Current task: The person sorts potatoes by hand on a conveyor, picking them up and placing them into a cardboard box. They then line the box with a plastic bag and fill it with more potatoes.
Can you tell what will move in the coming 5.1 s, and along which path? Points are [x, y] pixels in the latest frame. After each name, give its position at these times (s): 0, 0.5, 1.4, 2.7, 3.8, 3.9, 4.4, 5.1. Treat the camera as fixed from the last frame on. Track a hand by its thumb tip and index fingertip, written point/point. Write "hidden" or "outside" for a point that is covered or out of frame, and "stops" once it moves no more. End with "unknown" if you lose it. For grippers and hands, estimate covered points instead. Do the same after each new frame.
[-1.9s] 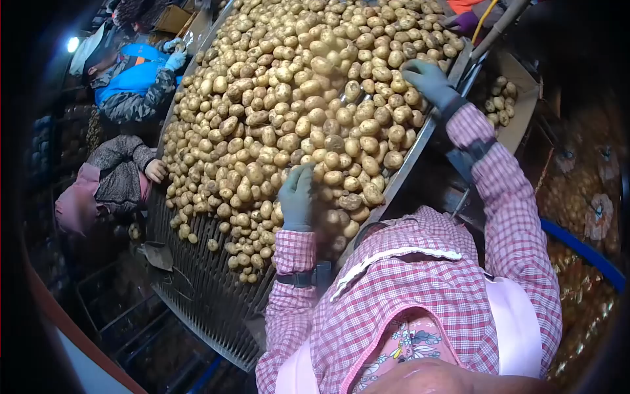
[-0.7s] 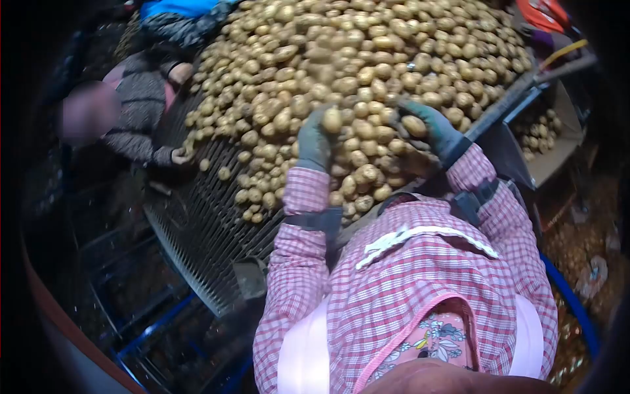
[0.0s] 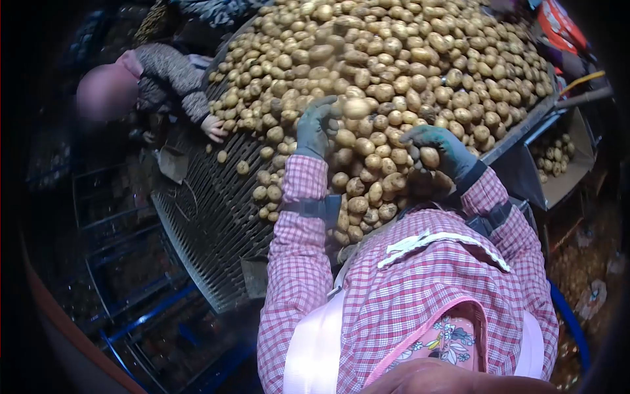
oval yellow potato: [429, 158] [443, 157] hidden hidden hidden hidden hidden hidden
oval yellow potato: hidden hidden hidden [389, 153] [447, 131] [436, 133] [450, 169] [451, 174]
large oblong potato: hidden hidden hidden hidden [382, 65] [413, 102] [421, 152] [424, 153]
left hand: [329, 108]/[332, 99] [371, 117]/[374, 108] [335, 142]/[330, 135] [383, 151]/[383, 145] [393, 75]/[381, 58] [421, 113]/[414, 90] [425, 167]/[425, 146] [399, 142]/[401, 134]
right hand: [417, 137]/[406, 139] [431, 140]/[424, 129] [569, 119]/[568, 106] [387, 162]/[386, 145] [437, 100]/[421, 106] [425, 98]/[409, 101] [421, 143]/[424, 161] [429, 151]/[416, 147]

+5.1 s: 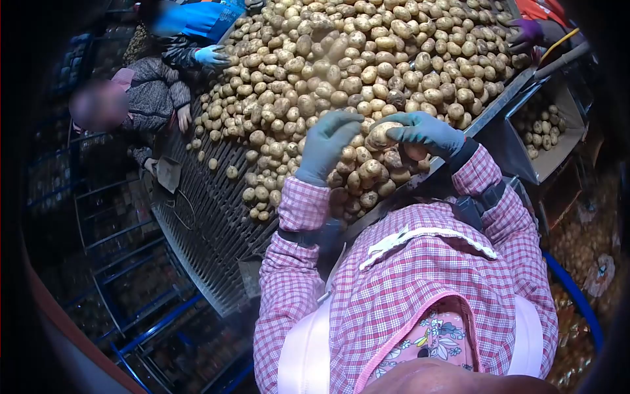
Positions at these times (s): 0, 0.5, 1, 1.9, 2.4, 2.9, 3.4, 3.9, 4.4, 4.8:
oval yellow potato: [415, 151] [427, 155] [551, 138] hidden hidden hidden hidden hidden hidden hidden
large oblong potato: [385, 134] [409, 134] [547, 112] hidden hidden hidden hidden hidden hidden hidden
brownish potato: hidden hidden hidden [347, 73] [341, 64] [411, 80] [409, 78] [437, 108] [456, 120] [462, 126]
large blemished potato: hidden hidden hidden [399, 12] [396, 42] [392, 70] [392, 63] [419, 89] [443, 95] [448, 101]
pale yellow potato: hidden hidden hidden hidden hidden hidden hidden [291, 46] [330, 46] [401, 89]
left hand: [356, 126]/[359, 119] [399, 138]/[401, 122] [346, 79]/[343, 73] [335, 61]/[350, 60] [334, 48]/[340, 44] [318, 40]/[312, 38] [313, 44]/[308, 35] [310, 56]/[310, 50] [321, 46]/[323, 39] [420, 111]/[410, 107]
right hand: [387, 131]/[378, 130] [406, 131]/[405, 142] [554, 113]/[549, 106] [393, 13]/[400, 1] [400, 32]/[386, 35] [400, 63]/[386, 73] [406, 59]/[391, 65] [435, 93]/[424, 86] [458, 95]/[441, 100] [460, 110]/[445, 103]

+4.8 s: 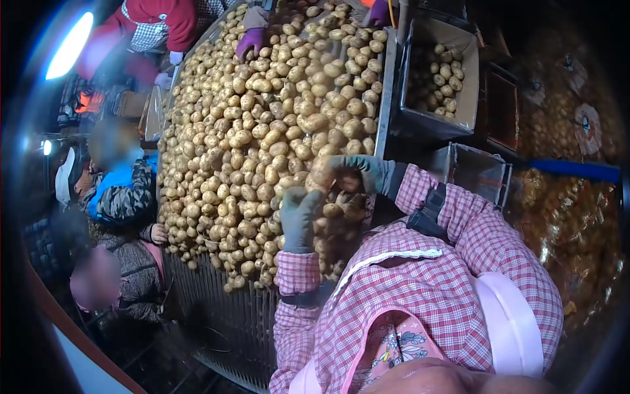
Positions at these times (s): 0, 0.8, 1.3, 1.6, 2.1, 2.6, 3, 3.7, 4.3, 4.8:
oval yellow potato: hidden hidden hidden hidden hidden hidden hidden [284, 187] [306, 228] [302, 222]
large oblong potato: hidden hidden hidden hidden hidden hidden hidden hidden [213, 233] [260, 212]
left hand: [314, 192]/[306, 192] [214, 157]/[212, 155] [249, 177]/[247, 172] [235, 190]/[234, 185] [269, 128]/[254, 128] [260, 145]/[255, 139] [246, 146]/[241, 140] [269, 186]/[275, 185] [214, 231]/[206, 233] [241, 213]/[259, 203]
right hand: [336, 171]/[322, 175] [425, 59]/[415, 56] [242, 133]/[240, 128] [243, 151]/[244, 145] [275, 113]/[277, 112] [234, 92]/[232, 86] [258, 99]/[254, 88] [273, 175]/[268, 183] [290, 221]/[290, 227] [271, 205]/[271, 217]

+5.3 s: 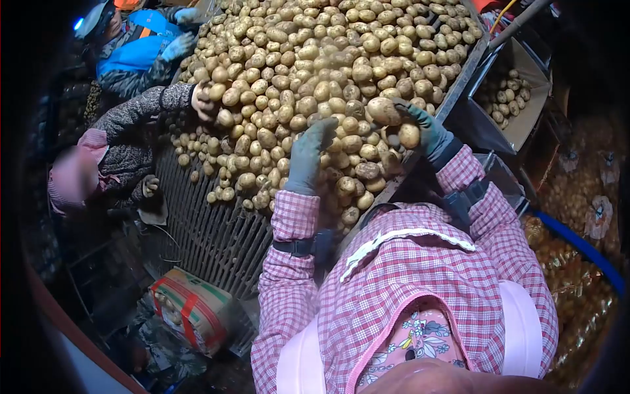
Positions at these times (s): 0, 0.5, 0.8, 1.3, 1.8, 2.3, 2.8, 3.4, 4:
oval yellow potato: [409, 136] [437, 142] [525, 98] hidden hidden hidden hidden hidden hidden
large oblong potato: [384, 111] [412, 113] [524, 76] hidden hidden hidden hidden hidden hidden
left hand: [319, 122]/[331, 116] [366, 130]/[372, 135] [239, 186]/[232, 176] [343, 185]/[335, 159] [254, 179]/[230, 169] [290, 186]/[284, 168] [331, 191]/[321, 179] [334, 195]/[317, 171] [355, 193]/[349, 166]
right hand: [397, 108]/[380, 104] [414, 115]/[405, 105] [534, 71]/[530, 60] [394, 171]/[391, 152] [344, 102]/[345, 85] [350, 195]/[344, 178] [356, 185]/[354, 172] [353, 154]/[345, 165] [358, 179]/[350, 176]

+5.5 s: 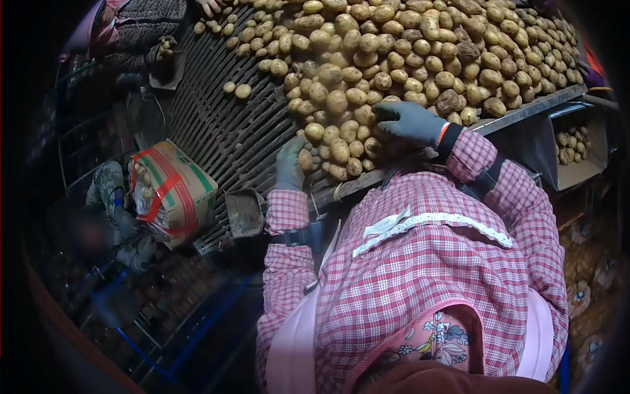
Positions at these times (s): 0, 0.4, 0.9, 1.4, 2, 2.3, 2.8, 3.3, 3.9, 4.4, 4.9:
brownish oval potato: [305, 161] [310, 151] [300, 157] [325, 134] [429, 139] [448, 125] [449, 122] [477, 114] [483, 91] [487, 68] [549, 131]
dirt-spotted potato: hidden hidden hidden [373, 116] [414, 105] [435, 101] [437, 97] [466, 89] [472, 67] [489, 41] [559, 110]
round pale potato: hidden hidden hidden hidden hidden hidden hidden hidden hidden [436, 14] [543, 103]
left hand: [303, 141]/[306, 142] [312, 131]/[311, 123] [297, 136]/[300, 131] [304, 113]/[328, 107] [411, 107]/[415, 83] [352, 76]/[342, 69] [385, 49]/[378, 41] outside outside [432, 11]/outside [478, 52]/[482, 48]
right hand: [382, 125]/[377, 111] [361, 135]/[353, 120] [364, 119]/[359, 114] [373, 106]/[356, 104] [412, 122]/[405, 122] [443, 83]/[425, 86] [444, 82]/[426, 84] [474, 74]/[454, 84] [480, 52]/[459, 66] [507, 33]/[459, 21] [568, 109]/[543, 88]

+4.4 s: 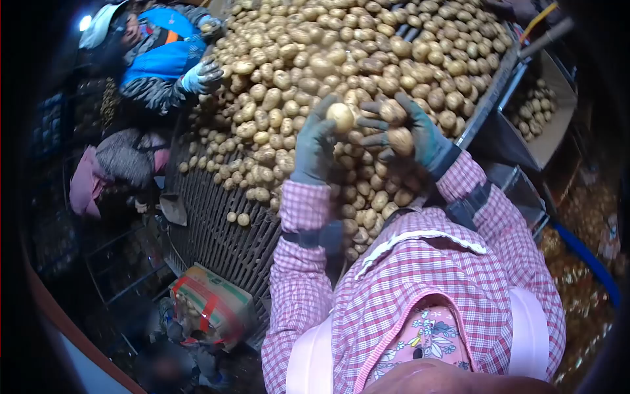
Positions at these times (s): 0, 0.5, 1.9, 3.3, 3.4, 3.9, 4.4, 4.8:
brownish oval potato: [401, 141] [486, 152] hidden hidden hidden hidden hidden hidden
dirt-spotted potato: [392, 111] [487, 123] hidden hidden hidden hidden hidden hidden
round pale potato: [340, 118] [467, 131] hidden hidden hidden hidden hidden hidden
oval yellow potato: hidden hidden [331, 63] [403, 136] [406, 147] [537, 111] hidden hidden
large pale potato: hidden hidden hidden [330, 118] [366, 122] [534, 87] hidden hidden
left hand: [333, 123]/[334, 98] [385, 135]/[391, 120] [287, 101]/[284, 96] [315, 105]/[327, 100] [351, 109]/[360, 105] [356, 144]/[351, 130] [268, 104]/[255, 104] [252, 108]/[241, 101]
right hand: [402, 92]/[361, 109] [494, 114]/[463, 113] [327, 65]/[322, 61] [385, 104]/[370, 116] [389, 114]/[374, 120] [543, 81]/[541, 69] [382, 77]/[374, 77] [329, 90]/[325, 106]

